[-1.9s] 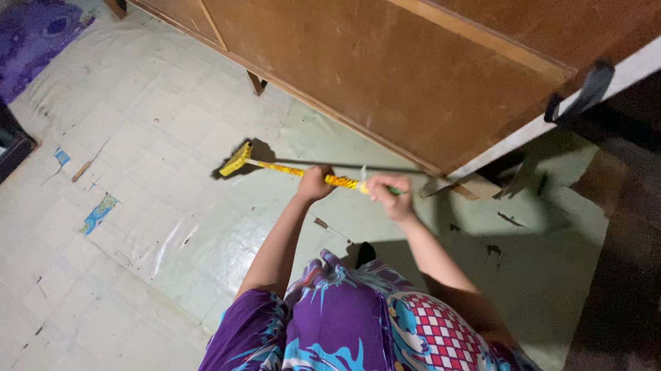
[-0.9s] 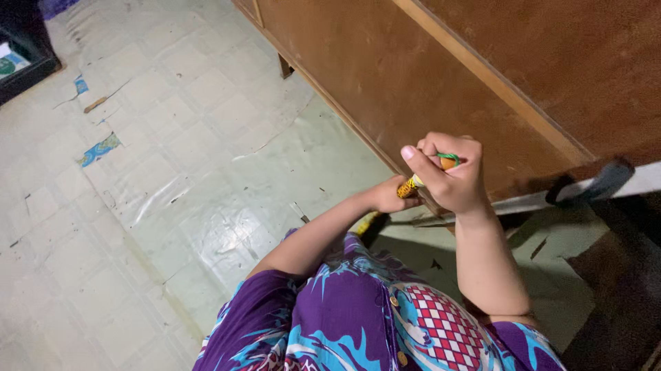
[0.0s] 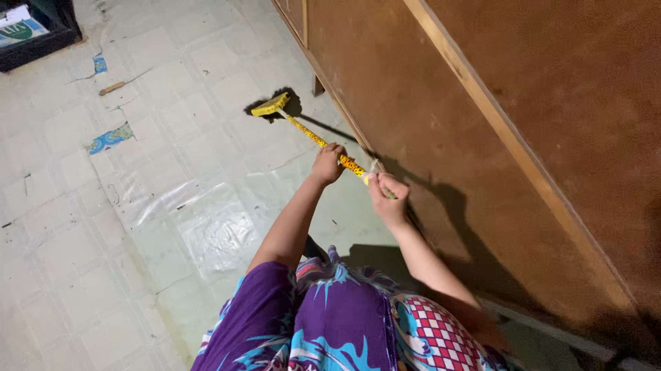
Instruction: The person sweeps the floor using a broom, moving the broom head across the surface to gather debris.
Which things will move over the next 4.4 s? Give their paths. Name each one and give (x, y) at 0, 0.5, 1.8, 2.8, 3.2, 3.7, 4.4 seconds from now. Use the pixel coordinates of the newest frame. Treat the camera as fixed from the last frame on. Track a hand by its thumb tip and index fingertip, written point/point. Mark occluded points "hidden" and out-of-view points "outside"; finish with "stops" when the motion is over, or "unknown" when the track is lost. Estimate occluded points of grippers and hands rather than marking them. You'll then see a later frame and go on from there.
yellow broom with leopard-print handle: (320, 142) (362, 122) (292, 34) (239, 42) (239, 106) (235, 144) (212, 250)
left hand: (353, 162)/(344, 158) (384, 140)/(378, 133) (305, 48)/(298, 52) (263, 48)/(260, 64) (255, 107)/(248, 105) (249, 138)/(247, 133) (234, 235)/(231, 245)
right hand: (372, 174)/(386, 193) (388, 3)/(406, 55) (296, 2)/(313, 16) outside (200, 108)/(206, 102) (189, 179)/(199, 166) (161, 195)/(174, 195)

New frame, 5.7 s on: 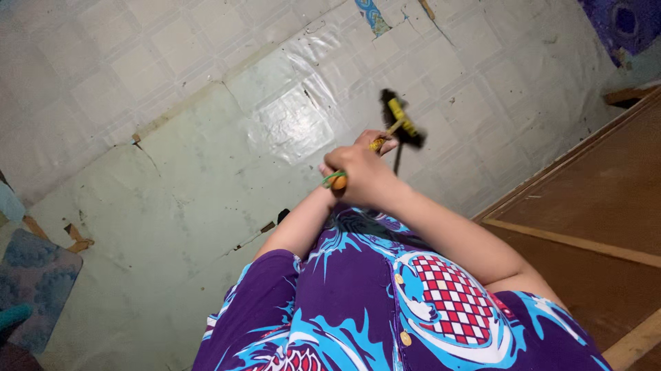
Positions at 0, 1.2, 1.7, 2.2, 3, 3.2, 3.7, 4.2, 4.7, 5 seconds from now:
yellow broom with leopard-print handle: (377, 144) (296, 138) (316, 104) (316, 97) (273, 21) (268, 35) (286, 24) outside outside outside
left hand: (392, 147)/(388, 138) (304, 152)/(296, 138) (328, 124)/(333, 109) (326, 122)/(330, 97) (320, 83)/(308, 35) (294, 71)/(290, 45) (295, 61)/(299, 54) (394, 39)/(398, 34) (431, 18)/(441, 4) outside
right hand: (327, 175)/(339, 172) (370, 90)/(369, 103) (337, 57)/(353, 91) (265, 124)/(274, 121) outside outside outside outside outside outside

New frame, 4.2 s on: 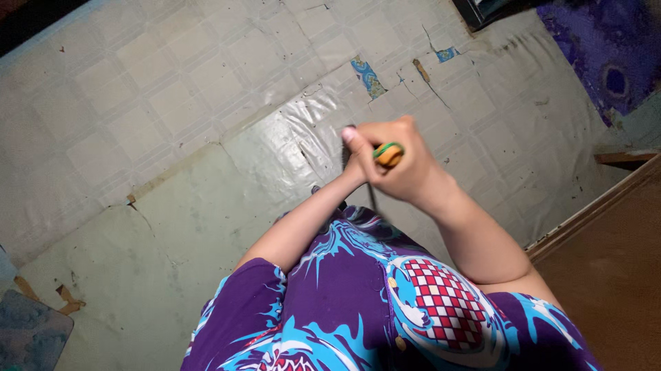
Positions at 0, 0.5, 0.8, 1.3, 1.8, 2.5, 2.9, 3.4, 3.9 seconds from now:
yellow broom with leopard-print handle: (384, 157) (400, 158) (395, 119) (256, 84) (313, 65) (339, 67) (313, 64) (382, 57) (505, 85)
left hand: (388, 156)/(392, 149) (424, 155)/(433, 143) (403, 142)/(409, 128) (272, 105)/(264, 100) (332, 95)/(336, 90) (363, 110)/(370, 101) (317, 99)/(317, 90) (372, 78)/(374, 74) (496, 120)/(499, 110)
right hand: (348, 135)/(363, 156) (353, 144)/(378, 158) (505, 39)/(504, 100) (300, 51)/(310, 71) outside/(308, 23) outside/(349, 31) (393, 9)/(388, 30) (445, 41)/(453, 62) (513, 67)/(538, 77)

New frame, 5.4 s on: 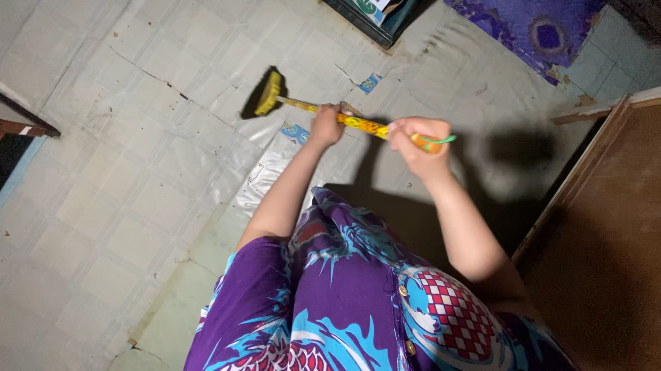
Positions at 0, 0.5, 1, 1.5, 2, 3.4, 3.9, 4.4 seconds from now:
yellow broom with leopard-print handle: (343, 120) (462, 145) (532, 143) (457, 124) (381, 120) (509, 142) (493, 143) (418, 135)
left hand: (341, 121)/(345, 114) (455, 147)/(453, 140) (519, 148)/(514, 139) (436, 127)/(435, 118) (377, 109)/(365, 106) (490, 142)/(490, 129) (477, 144)/(469, 137) (402, 139)/(400, 133)
right hand: (395, 129)/(401, 148) (504, 162)/(532, 171) (621, 170)/(640, 175) (557, 134)/(590, 150) (440, 163)/(458, 167) (596, 146)/(621, 165) outside (537, 94)/(549, 116)

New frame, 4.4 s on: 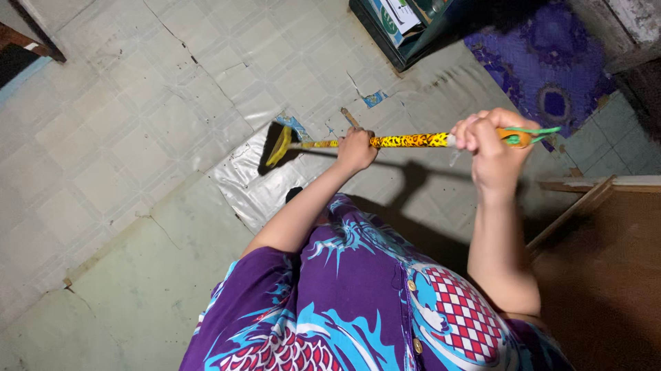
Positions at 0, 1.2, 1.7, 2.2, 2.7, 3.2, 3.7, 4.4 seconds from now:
yellow broom with leopard-print handle: (378, 142) (486, 169) (399, 143) (457, 165) (503, 190) (476, 206) (462, 185) (428, 257)
left hand: (371, 148)/(372, 142) (479, 178)/(478, 166) (390, 151)/(387, 145) (450, 169)/(452, 160) (490, 193)/(492, 184) (460, 205)/(452, 200) (457, 171)/(445, 171) (422, 233)/(423, 227)
right hand: (477, 121)/(481, 144) (611, 204)/(621, 239) (520, 152)/(519, 172) (527, 182)/(541, 199) (595, 240)/(592, 241) outside/(660, 242) (542, 222)/(546, 247) (483, 325)/(497, 355)

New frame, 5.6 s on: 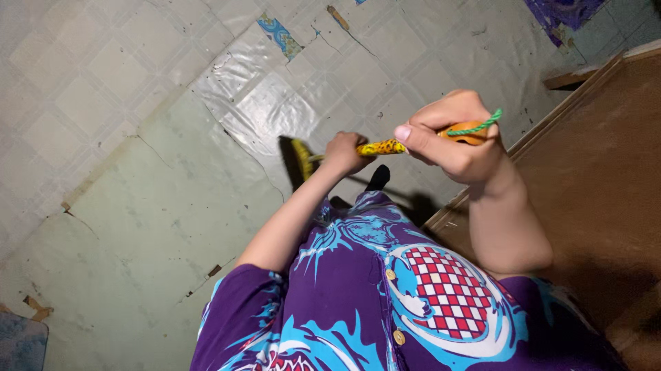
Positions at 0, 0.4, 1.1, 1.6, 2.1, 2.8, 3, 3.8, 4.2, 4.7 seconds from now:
yellow broom with leopard-print handle: (366, 150) (424, 129) (463, 121) (381, 128) (443, 117) (601, 53) (546, 53) outside outside outside
left hand: (374, 158)/(366, 147) (437, 131)/(427, 125) (454, 120)/(436, 119) (375, 137)/(362, 130) (450, 120)/(437, 118) (551, 76)/(555, 65) (504, 80)/(513, 63) (423, 3)/(412, 7) outside (509, 6)/outside
right hand: (405, 132)/(428, 158) (408, 165)/(431, 172) outside (447, 96)/(468, 120) (426, 150)/(443, 155) outside outside outside outside outside

